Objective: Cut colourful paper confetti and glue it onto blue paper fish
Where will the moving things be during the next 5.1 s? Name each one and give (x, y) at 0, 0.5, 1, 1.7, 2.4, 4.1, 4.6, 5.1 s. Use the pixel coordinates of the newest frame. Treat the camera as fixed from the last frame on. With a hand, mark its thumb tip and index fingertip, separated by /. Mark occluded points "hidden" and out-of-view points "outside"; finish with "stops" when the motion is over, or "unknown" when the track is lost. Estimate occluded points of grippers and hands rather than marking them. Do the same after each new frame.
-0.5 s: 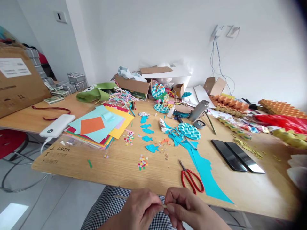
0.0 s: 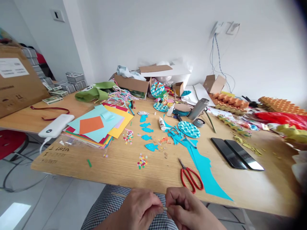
thin wooden stick: (140, 201) (164, 205) (163, 196) (161, 190) (157, 190) (152, 186) (157, 186) (189, 172)
left hand: (161, 207)/(161, 213) (166, 201)/(160, 208) (166, 198)/(160, 204) (161, 190)/(156, 199) (159, 188)/(157, 195) (156, 185)/(153, 190) (158, 186)/(156, 190) (158, 177)/(158, 190)
right hand: (169, 211)/(170, 213) (171, 207)/(174, 210) (170, 194)/(174, 199) (168, 183)/(166, 193) (161, 185)/(163, 199) unknown

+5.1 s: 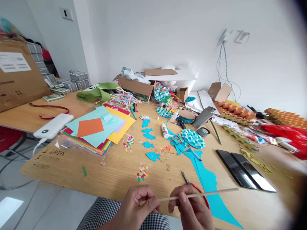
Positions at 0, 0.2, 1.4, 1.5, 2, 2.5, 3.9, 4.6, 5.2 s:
thin wooden stick: (198, 195) (193, 176) (175, 142) (175, 143) (171, 143) (173, 143) (176, 144) (162, 150) (176, 149)
left hand: (160, 198)/(159, 213) (155, 182)/(158, 199) (148, 150)/(153, 149) (146, 151)/(154, 149) (145, 153)/(153, 152) (146, 153)/(153, 152) (143, 149)/(146, 151) stops
right hand: (181, 190)/(175, 198) (178, 177)/(173, 187) (162, 147)/(162, 154) (163, 146)/(162, 153) (160, 147)/(160, 153) (161, 146)/(161, 153) (164, 147)/(161, 154) (150, 155)/(150, 163) (160, 149)/(158, 156)

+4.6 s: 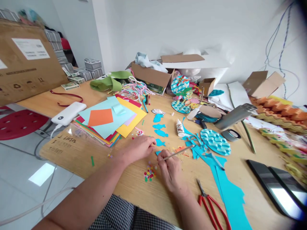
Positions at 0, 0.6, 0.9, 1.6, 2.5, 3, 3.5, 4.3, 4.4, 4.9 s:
thin wooden stick: (176, 153) (194, 154) (192, 149) (186, 147) (184, 147) (184, 147) (185, 146) (198, 148) (206, 151) (178, 153)
left hand: (152, 146)/(155, 148) (152, 145)/(154, 149) (152, 149)/(158, 152) (153, 152)/(158, 157) (155, 152)/(158, 157) (153, 152)/(158, 157) (154, 152)/(163, 154) (155, 153)/(161, 156) stops
right hand: (160, 157)/(160, 166) (174, 151)/(170, 159) (176, 146)/(172, 152) (172, 146)/(169, 152) (171, 146)/(168, 151) (171, 146)/(168, 152) (171, 146)/(168, 152) (182, 144)/(178, 150) (187, 146)/(182, 152) (165, 158)/(165, 168)

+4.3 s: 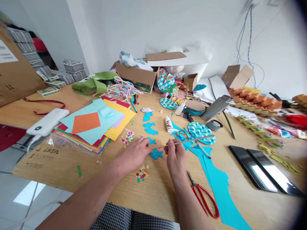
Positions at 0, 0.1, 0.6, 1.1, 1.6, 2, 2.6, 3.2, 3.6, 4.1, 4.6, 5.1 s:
thin wooden stick: (185, 141) (191, 143) (166, 149) (182, 150) (184, 162) (174, 165) (176, 165) (166, 166) (180, 163) (182, 153) (178, 152) (177, 152)
right hand: (170, 139)/(167, 146) (175, 141)/(170, 148) (154, 156)/(155, 165) (164, 150)/(163, 161) (163, 162)/(161, 173) (158, 165)/(159, 176) (159, 166)/(159, 177) (154, 166)/(155, 177) (163, 163)/(162, 175) (164, 151)/(162, 157) (162, 151)/(160, 157) (162, 150)/(160, 156)

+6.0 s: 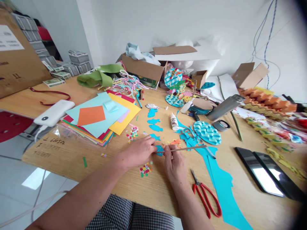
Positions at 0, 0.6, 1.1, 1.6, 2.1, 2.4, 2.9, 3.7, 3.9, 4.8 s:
thin wooden stick: (182, 149) (190, 160) (171, 167) (181, 164) (200, 153) (207, 155) (196, 150) (199, 152) (203, 153) (207, 159)
left hand: (153, 151)/(155, 155) (153, 152)/(155, 155) (152, 153)/(152, 156) (149, 147)/(157, 152) (150, 145)/(156, 150) (150, 145)/(155, 150) (151, 146)/(155, 151) (150, 148)/(154, 153) (150, 147)/(154, 152) (161, 153)/(159, 150)
right hand: (166, 148)/(164, 153) (168, 158)/(166, 167) (152, 165)/(150, 173) (160, 162)/(156, 169) (181, 146)/(174, 152) (186, 147)/(179, 153) (179, 146)/(175, 152) (180, 147)/(175, 152) (182, 147)/(176, 153) (186, 148)/(177, 152)

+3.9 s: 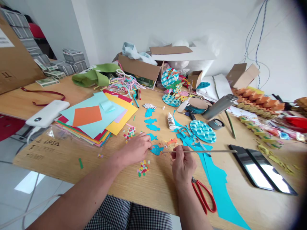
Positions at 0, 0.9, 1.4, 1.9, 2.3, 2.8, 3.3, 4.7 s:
thin wooden stick: (199, 151) (202, 157) (202, 158) (203, 158) (192, 152) (182, 149) (180, 149) (184, 148)
left hand: (148, 147)/(152, 151) (158, 152)/(156, 150) (156, 149)/(156, 150) (152, 147)/(152, 149) stops
right hand: (179, 145)/(173, 151) (182, 146)/(174, 150) (181, 147)/(173, 151) (182, 147)/(174, 151) (171, 146)/(167, 151) (164, 147)/(163, 152) (163, 147)/(162, 152) (166, 146)/(164, 152)

